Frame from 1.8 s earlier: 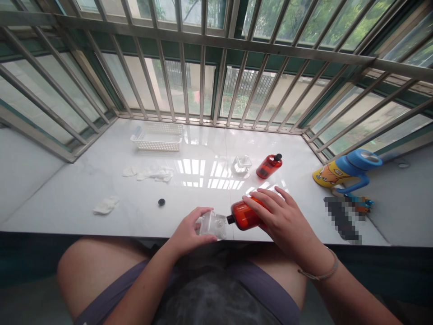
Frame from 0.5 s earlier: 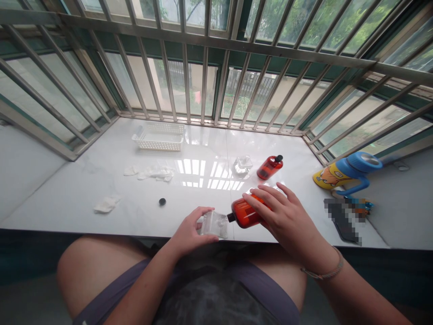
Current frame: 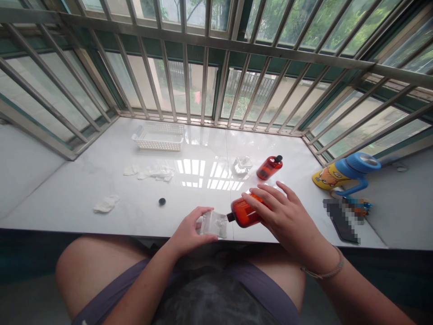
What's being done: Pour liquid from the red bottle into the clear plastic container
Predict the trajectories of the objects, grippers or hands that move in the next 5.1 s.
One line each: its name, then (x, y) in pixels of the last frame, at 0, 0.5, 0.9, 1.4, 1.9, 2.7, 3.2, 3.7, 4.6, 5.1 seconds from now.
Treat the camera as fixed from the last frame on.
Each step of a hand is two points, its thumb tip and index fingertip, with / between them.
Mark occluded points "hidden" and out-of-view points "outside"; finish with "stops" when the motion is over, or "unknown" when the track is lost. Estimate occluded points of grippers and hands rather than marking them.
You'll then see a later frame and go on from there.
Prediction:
large red bottle: (247, 210) (246, 210) (246, 210) (245, 210) (243, 210) (243, 210) (241, 210) (240, 210) (251, 212) (256, 213)
clear square plastic container: (214, 224) (213, 224) (213, 224) (214, 224) (216, 225) (216, 224) (216, 225) (216, 224) (188, 182) (204, 189)
left hand: (218, 238)/(214, 212) (217, 238)/(214, 211) (217, 238)/(214, 211) (219, 238)/(215, 211) (221, 240)/(217, 212) (220, 238)/(215, 211) (220, 239)/(216, 212) (219, 239)/(213, 211) (191, 190)/(181, 175) (206, 197)/(199, 182)
right hand: (261, 207)/(244, 196) (262, 206)/(243, 196) (265, 204)/(243, 196) (263, 204)/(242, 196) (260, 203)/(239, 196) (255, 204)/(237, 198) (252, 206)/(235, 200) (254, 207)/(237, 196) unknown

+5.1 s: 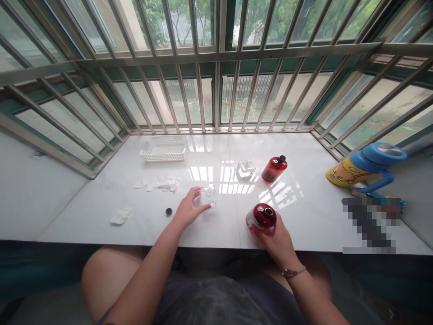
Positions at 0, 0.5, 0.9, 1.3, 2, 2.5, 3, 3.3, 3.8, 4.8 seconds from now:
clear square plastic container: (208, 197) (208, 201) (208, 201) (208, 201) (208, 201) (208, 201) (208, 201) (208, 201) (208, 201) (211, 208)
small black bottle cap: (168, 211) (168, 211) (168, 211) (168, 211) (168, 211) (168, 211) (168, 211) (168, 211) (207, 192) (210, 203)
crumpled white tissue: (121, 217) (121, 217) (123, 216) (166, 218) (241, 237) (138, 213) (133, 214) stops
left hand: (210, 205)/(202, 190) (179, 194)/(175, 185) (122, 220)/(121, 221) (163, 222)/(164, 222) (241, 249)/(240, 252) (146, 211)/(144, 212) (168, 207)/(167, 203) (172, 210)/(170, 210) (210, 195)/(210, 189) (214, 204)/(210, 198)

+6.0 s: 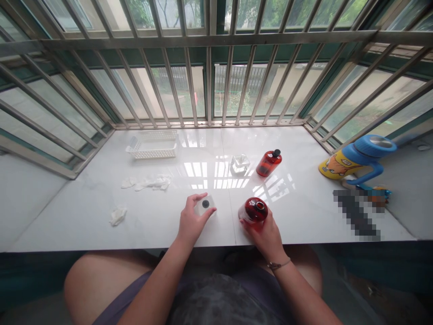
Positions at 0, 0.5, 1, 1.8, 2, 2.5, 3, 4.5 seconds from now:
left hand: (214, 208)/(202, 199) (205, 206)/(204, 197) (209, 206)/(209, 201) (210, 206)/(209, 201) (213, 207)/(209, 201) (211, 207)/(212, 202) (163, 190)/(170, 182) (186, 195)/(188, 185)

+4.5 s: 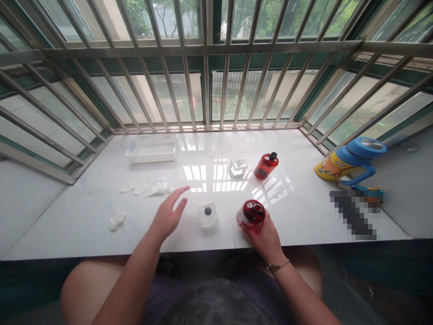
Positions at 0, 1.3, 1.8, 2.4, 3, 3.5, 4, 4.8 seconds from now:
small black bottle cap: (208, 210) (208, 210) (208, 210) (209, 209) (254, 210) stops
left hand: (186, 199)/(188, 188) (213, 217)/(207, 207) (213, 216)/(208, 202) (211, 212)/(211, 206) (255, 214)/(258, 207) (254, 214)/(259, 208) (255, 216)/(260, 201) (257, 216)/(250, 195)

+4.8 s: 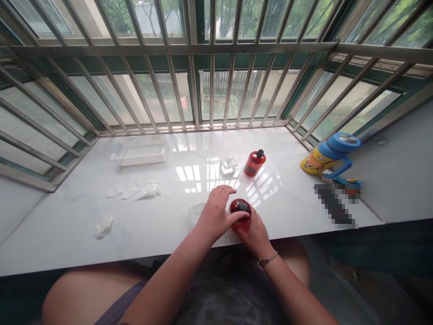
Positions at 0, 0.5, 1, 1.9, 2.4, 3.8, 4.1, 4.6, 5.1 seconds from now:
small translucent cap: hidden hidden hidden hidden (155, 188) (195, 212) (194, 213) (195, 211) (196, 210)
left hand: (244, 213)/(236, 193) (246, 212)/(236, 198) (244, 211)/(246, 207) (157, 192)/(160, 187) (159, 191)/(157, 188) (203, 214)/(198, 204) (199, 216)/(198, 204) stops

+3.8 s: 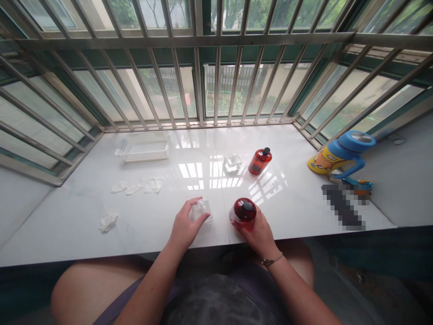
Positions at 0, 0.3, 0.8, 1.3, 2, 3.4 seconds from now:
clear square plastic container: (201, 211) (202, 213) (202, 212) (203, 212) (206, 226) (204, 224)
small translucent cap: (199, 209) (198, 211) (199, 208) (200, 208) (207, 222) (206, 221)
left hand: (207, 212)/(202, 201) (203, 214)/(202, 202) (205, 210)/(202, 203) (203, 211)/(203, 203) (214, 235)/(207, 207) (212, 235)/(206, 205)
right hand: (235, 223)/(248, 203) (234, 223)/(248, 203) (235, 223)/(249, 203) (235, 221)/(250, 201) (217, 239)/(215, 219) (205, 226)/(214, 219)

